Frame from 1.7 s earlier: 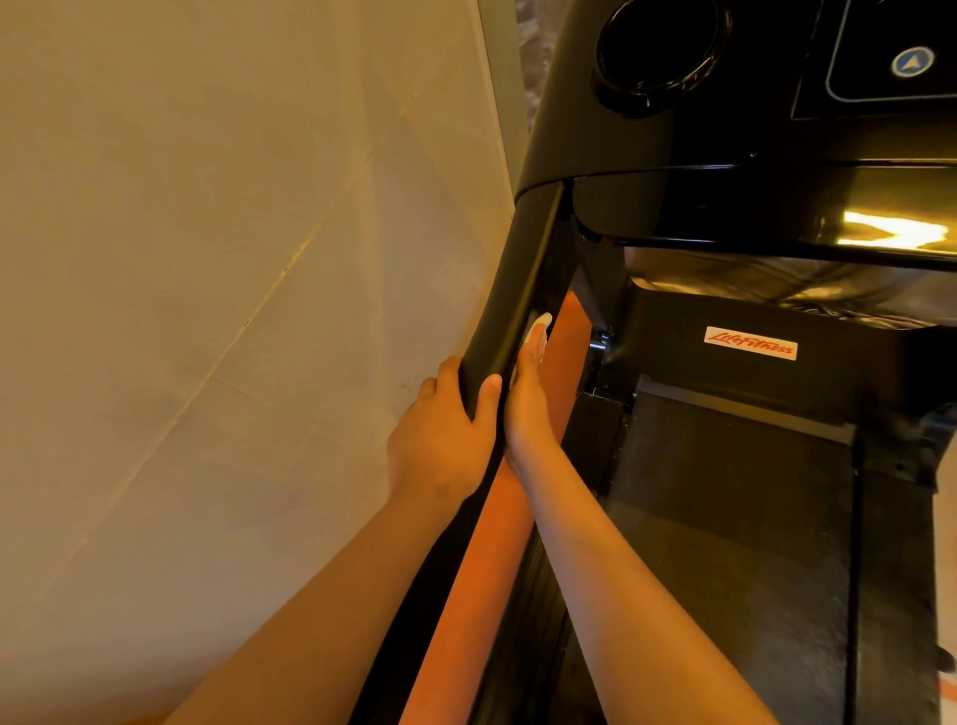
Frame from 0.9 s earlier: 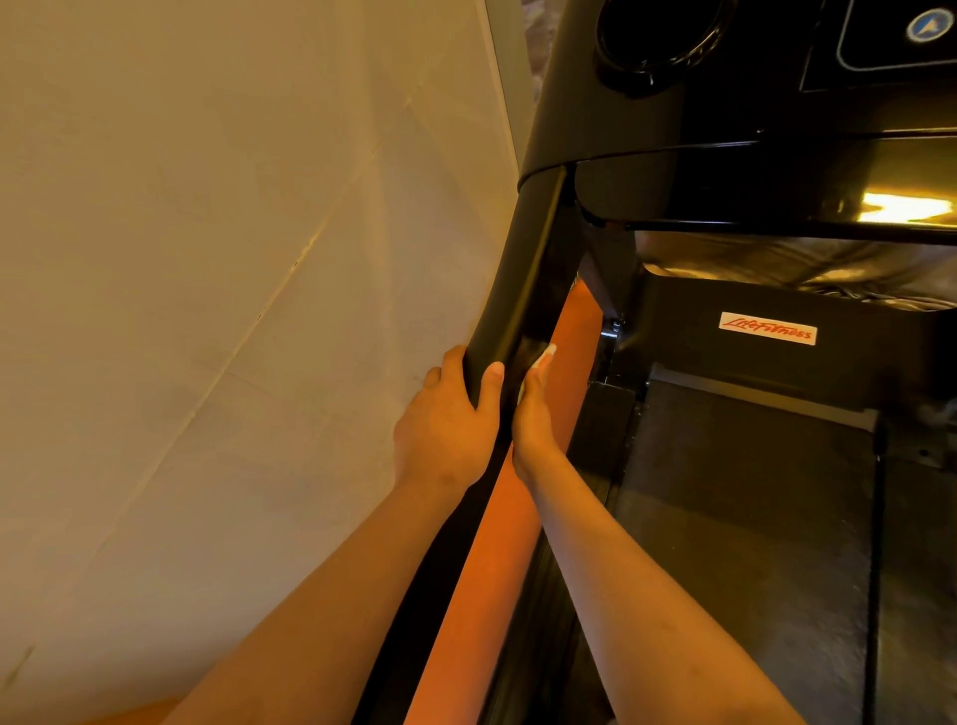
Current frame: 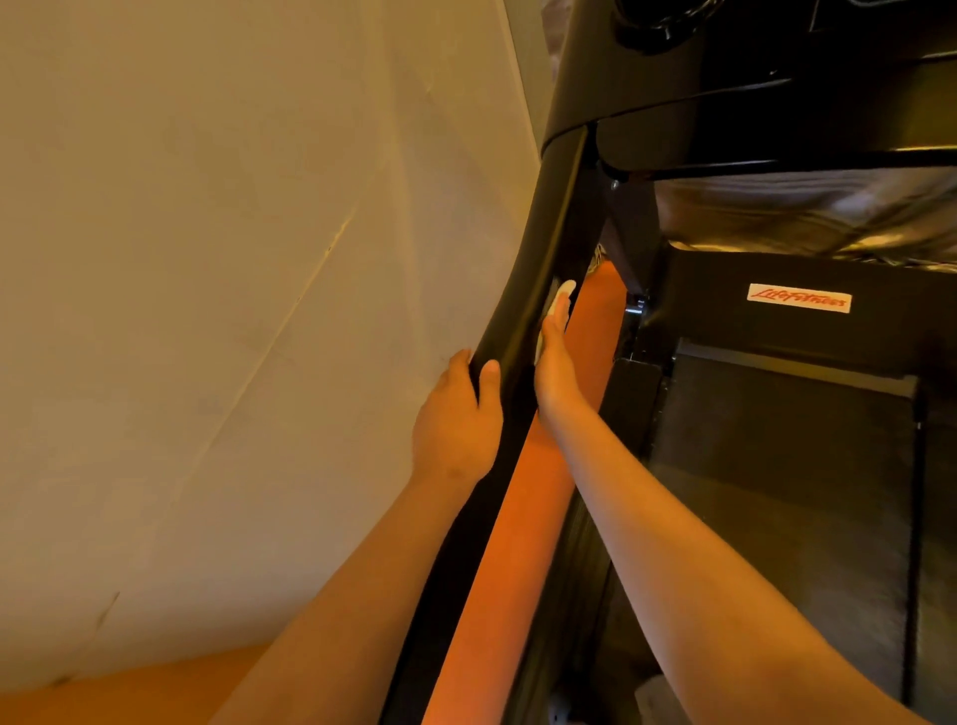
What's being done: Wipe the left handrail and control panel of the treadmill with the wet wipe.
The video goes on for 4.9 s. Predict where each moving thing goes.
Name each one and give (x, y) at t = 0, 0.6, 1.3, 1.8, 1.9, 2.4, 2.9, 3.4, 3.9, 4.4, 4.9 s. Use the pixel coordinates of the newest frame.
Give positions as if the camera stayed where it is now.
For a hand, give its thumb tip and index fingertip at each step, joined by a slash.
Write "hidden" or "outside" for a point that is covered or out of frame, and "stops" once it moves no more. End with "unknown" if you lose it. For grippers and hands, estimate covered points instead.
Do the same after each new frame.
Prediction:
white wet wipe: (553, 311) (538, 334) (550, 361) (518, 390) (524, 373) (542, 381) (519, 384) (540, 367) (517, 402) (518, 403) (513, 459)
left hand: (487, 361)/(474, 344) (491, 357)/(480, 346) (494, 358)/(481, 349) (491, 358)/(480, 347) (492, 357)/(482, 348) (491, 357)/(481, 349) (488, 352)/(481, 346) (467, 413)/(463, 416) stops
right hand: (552, 301)/(558, 290) (542, 321)/(542, 308) (544, 353)/(557, 343) (516, 402)/(532, 368) (517, 372)/(533, 348) (526, 384)/(540, 370) (503, 395)/(531, 359) (524, 372)/(552, 343) (513, 397)/(530, 373) (515, 401)/(537, 376) (492, 459)/(523, 433)

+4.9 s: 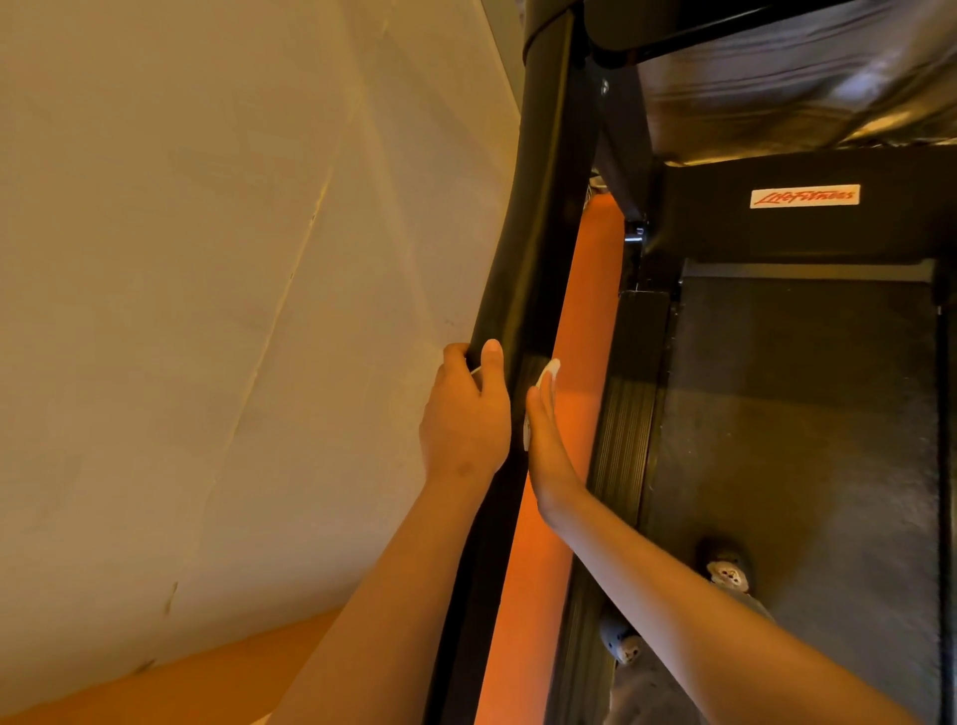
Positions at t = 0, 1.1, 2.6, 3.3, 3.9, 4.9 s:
white wet wipe: (541, 386) (541, 422) (486, 554) (518, 499) (481, 594) (464, 677)
left hand: (489, 342)/(480, 347) (468, 440)/(459, 405) (448, 540)/(430, 476) (433, 594)/(418, 524) (423, 637)/(412, 568) (393, 685)/(404, 650)
right hand: (522, 386)/(547, 361) (523, 434)/(544, 396) (456, 615)/(502, 498) (495, 518)/(523, 468) (439, 646)/(490, 530) outside/(475, 615)

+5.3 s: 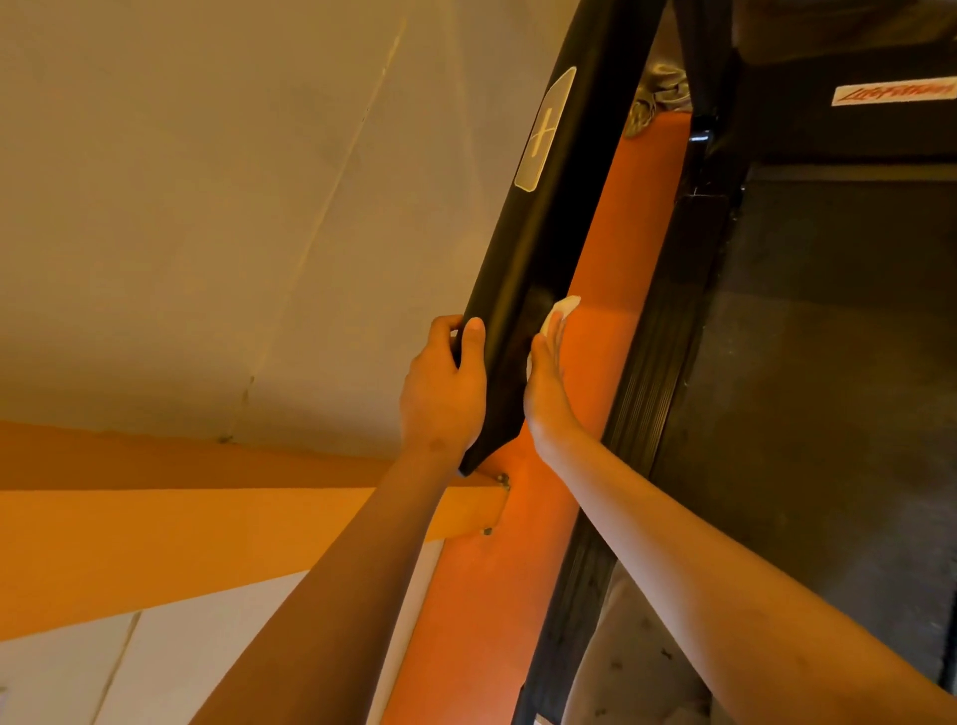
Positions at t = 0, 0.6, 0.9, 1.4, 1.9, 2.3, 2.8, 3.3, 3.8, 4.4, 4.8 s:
white wet wipe: (552, 324) (513, 356) (532, 375) (485, 423) (495, 435) (523, 420) (485, 486) (735, 477) outside outside outside
left hand: (470, 319)/(475, 325) (469, 318)/(472, 321) (467, 318)/(472, 321) (467, 318)/(472, 321) (466, 317)/(472, 322) (466, 318)/(470, 322) (468, 319)/(471, 321) (613, 340)/(629, 321) outside outside outside
right hand: (528, 329)/(546, 313) (498, 379)/(523, 327) (510, 388)/(536, 348) (456, 469)/(485, 401) (471, 455)/(503, 408) (500, 425)/(523, 397) (496, 487)/(473, 456) (777, 448)/(770, 437) outside outside unknown

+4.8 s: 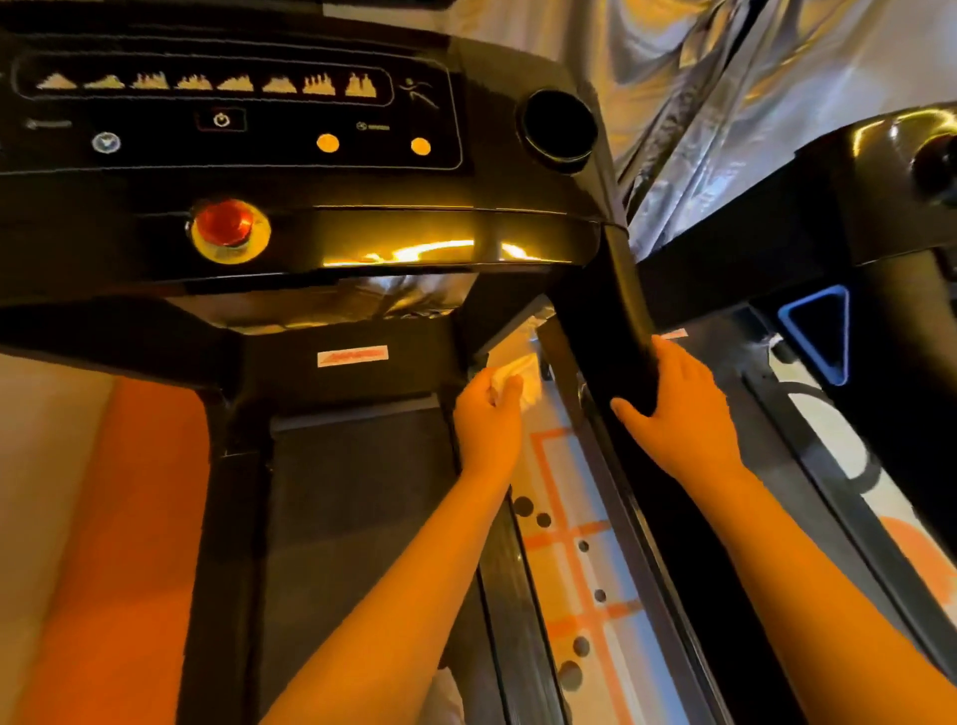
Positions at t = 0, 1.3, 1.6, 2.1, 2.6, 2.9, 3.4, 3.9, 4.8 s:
white wet wipe: (517, 378) (612, 275) (595, 294) (577, 310) (602, 275) (606, 290) (621, 291) (577, 302) (618, 301)
left hand: (510, 374)/(517, 379) (639, 274)/(595, 252) (583, 296)/(596, 287) (559, 303)/(574, 326) (610, 280)/(618, 288) (592, 285)/(599, 281) (623, 281)/(593, 260) (593, 273)/(570, 297) (620, 296)/(593, 283)
right hand: (614, 398)/(650, 339) (635, 393)/(655, 321) (636, 392)/(658, 319) (635, 388)/(658, 317) stops

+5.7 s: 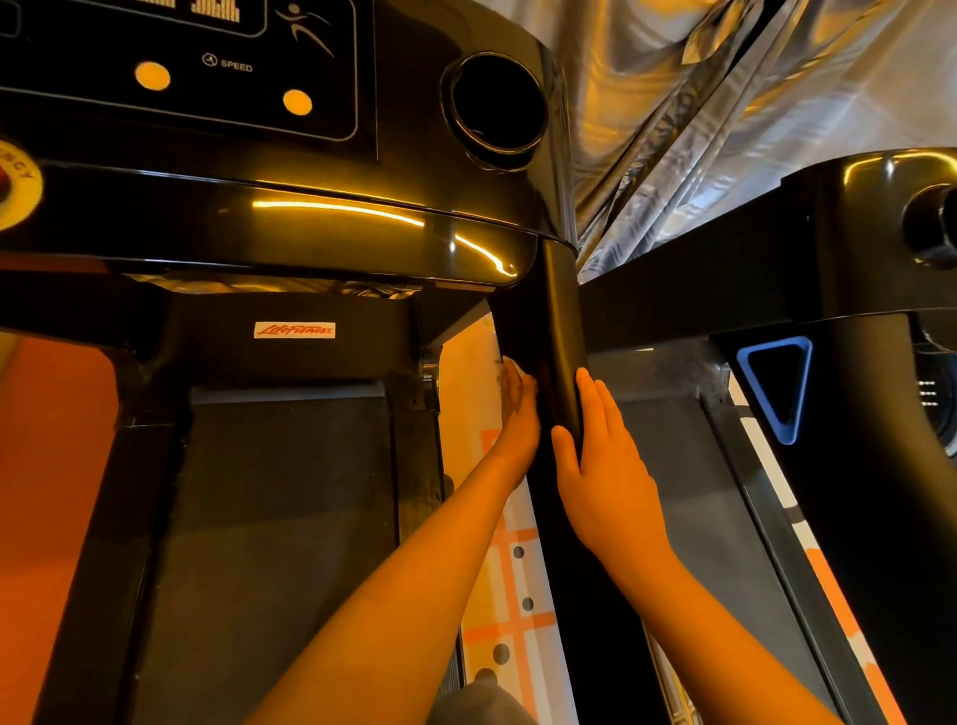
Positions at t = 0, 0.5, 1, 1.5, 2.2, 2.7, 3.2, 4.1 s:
white wet wipe: hidden hidden (559, 380) (551, 388) (541, 399) (565, 436) (576, 465) (599, 531)
left hand: (530, 371)/(506, 356) (534, 363)/(536, 374) (550, 365)/(534, 333) (533, 397)/(514, 380) (563, 420)/(538, 382) (563, 417)/(540, 381) (551, 401)/(537, 378) (645, 555)/(570, 458)
right hand: (555, 419)/(586, 359) (558, 416)/(588, 358) (557, 415)/(586, 358) (558, 417)/(588, 360) (565, 409)/(585, 360) (595, 547)/(620, 478) (598, 545)/(630, 480) (607, 544)/(625, 480)

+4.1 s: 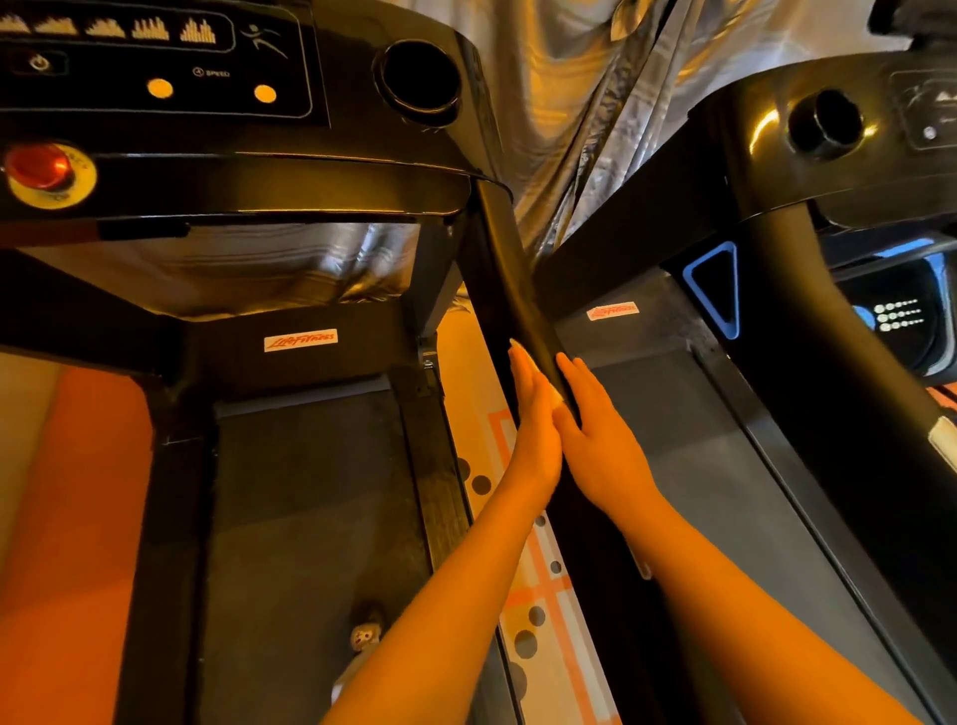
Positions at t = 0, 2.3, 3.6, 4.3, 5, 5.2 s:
white wet wipe: (538, 378) hidden hidden outside (629, 709) hidden
left hand: (558, 366)/(518, 342) (557, 506)/(565, 507) (606, 620)/(629, 616) outside/(662, 704) outside/(626, 650) (655, 724)/(615, 664)
right hand: (549, 392)/(561, 347) (648, 607)/(656, 527) outside/(719, 671) outside outside outside

